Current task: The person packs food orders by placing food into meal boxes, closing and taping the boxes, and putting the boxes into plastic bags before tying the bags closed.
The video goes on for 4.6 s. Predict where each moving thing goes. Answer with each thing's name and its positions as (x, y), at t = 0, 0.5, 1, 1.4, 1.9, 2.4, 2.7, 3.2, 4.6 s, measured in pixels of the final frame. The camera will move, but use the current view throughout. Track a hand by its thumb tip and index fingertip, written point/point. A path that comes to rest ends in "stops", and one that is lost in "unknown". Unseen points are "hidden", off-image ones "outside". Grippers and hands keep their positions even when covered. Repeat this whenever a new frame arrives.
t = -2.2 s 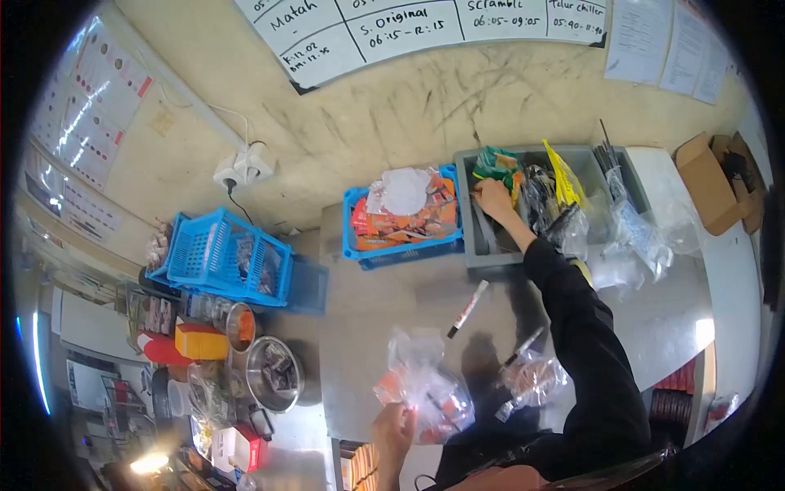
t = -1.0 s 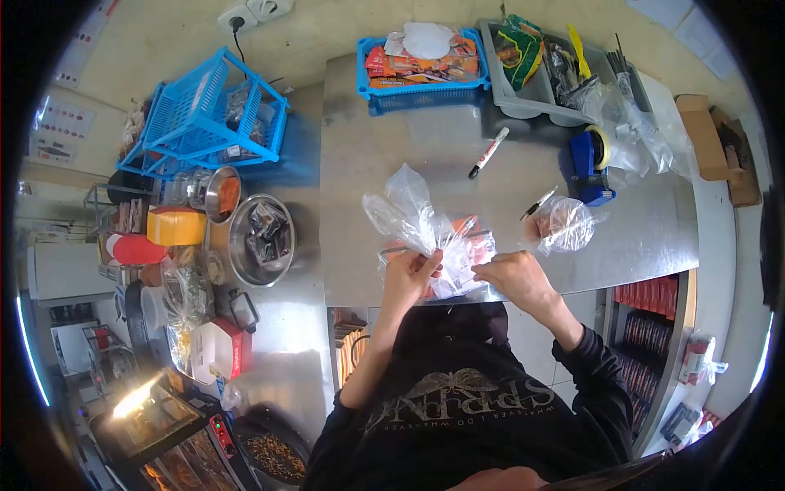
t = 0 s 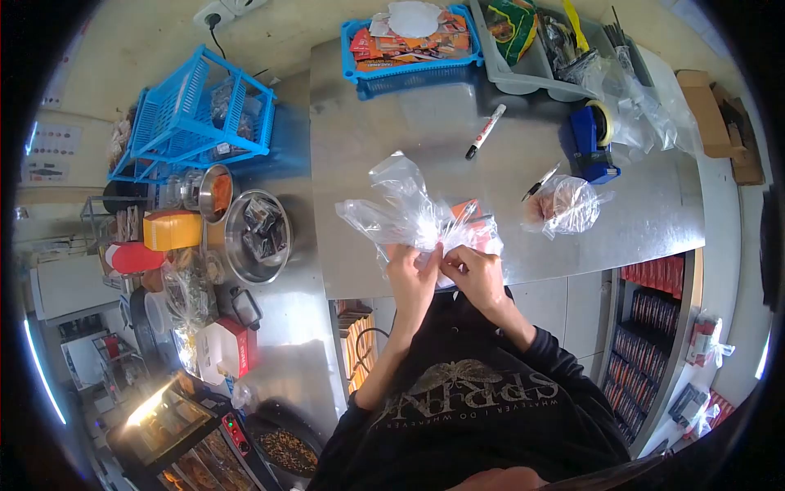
clear plastic bag with orange meal boxes: (439, 236) (436, 239) (436, 237) (435, 251) (429, 253) (429, 253) (429, 253) (429, 253) (582, 194)
small round cup in a clear plastic bag: (567, 205) (567, 205) (567, 205) (567, 205) (581, 205) (578, 245) (542, 306) (450, 352) (563, 195)
thin white cable tie: (439, 249) (437, 233) (442, 235) hidden hidden hidden hidden hidden hidden
left hand: (443, 247)/(429, 242) (438, 241)/(433, 234) (441, 243)/(432, 240) (448, 301)/(427, 306) (552, 211)/(551, 206) (572, 230)/(569, 222) (565, 305)/(540, 291) (441, 368)/(426, 350) (605, 209)/(579, 177)
right hand: (443, 265)/(452, 262) (452, 236)/(446, 232) (454, 240)/(456, 233) (668, 222)/(662, 200) (620, 203)/(616, 201) (583, 237)/(576, 211) (550, 294)/(539, 292) (461, 360)/(425, 354) (596, 196)/(588, 180)

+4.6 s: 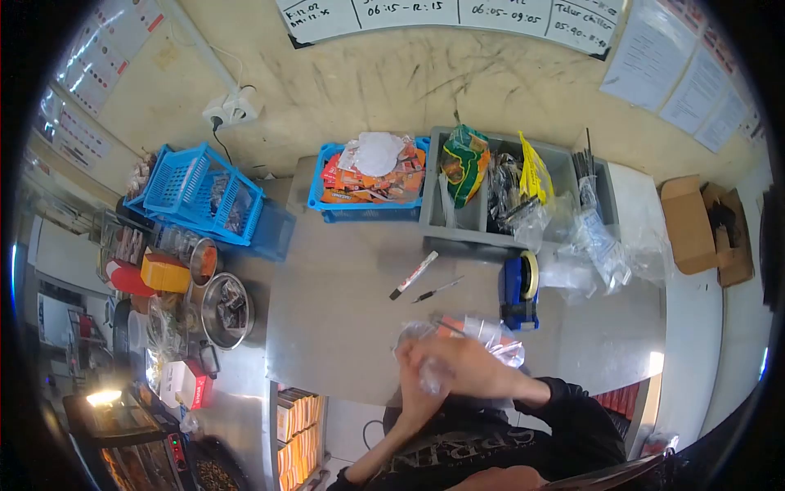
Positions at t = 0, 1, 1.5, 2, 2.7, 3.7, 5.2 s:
clear plastic bag with orange meal boxes: (476, 350) (438, 370) (425, 370) (431, 377) (409, 374) (411, 366) (428, 380)
small round cup in a clear plastic bag: (423, 362) (380, 379) (359, 374) (376, 381) (350, 380) (354, 366) (370, 382)
thin white cable tie: hidden (452, 296) (396, 383) (424, 405) (368, 391) (375, 372) hidden
left hand: (462, 379)/(435, 352) (372, 389)/(366, 391) (380, 374)/(397, 367) (369, 385)/(383, 362) (371, 381)/(368, 363) (375, 379)/(375, 371) (378, 403)/(373, 391)
right hand: (433, 375)/(423, 364) (458, 258)/(457, 250) (410, 388)/(415, 394) (429, 415)/(433, 412) (378, 407)/(377, 406) (377, 382)/(377, 371) (366, 451)/(363, 450)

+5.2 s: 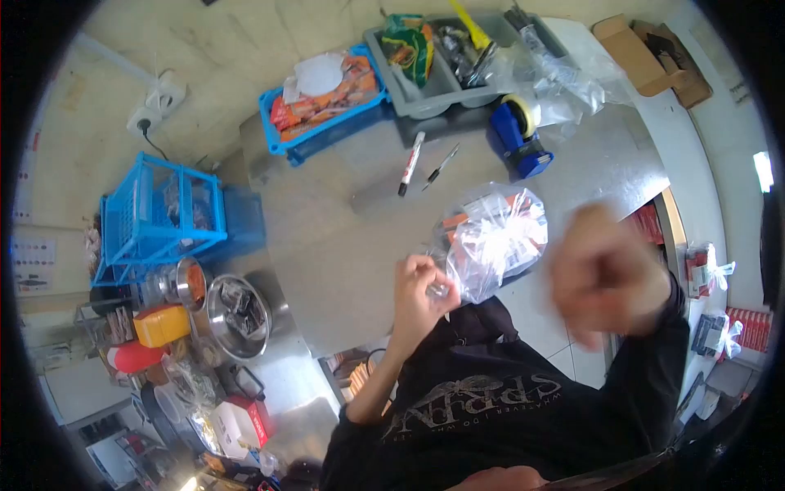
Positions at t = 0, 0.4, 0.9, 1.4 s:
clear plastic bag with orange meal boxes: (493, 238) (554, 259) (702, 269) (707, 263)
small round cup in a clear plastic bag: (434, 277) (498, 255) (695, 240) hidden
left hand: (455, 295)/(444, 284) (523, 284)/(501, 244) (692, 255)/(692, 235) (688, 261)/(692, 234)
right hand: (522, 303)/(514, 309) (569, 277)/(567, 262) (704, 283)/(707, 275) (699, 278)/(704, 270)

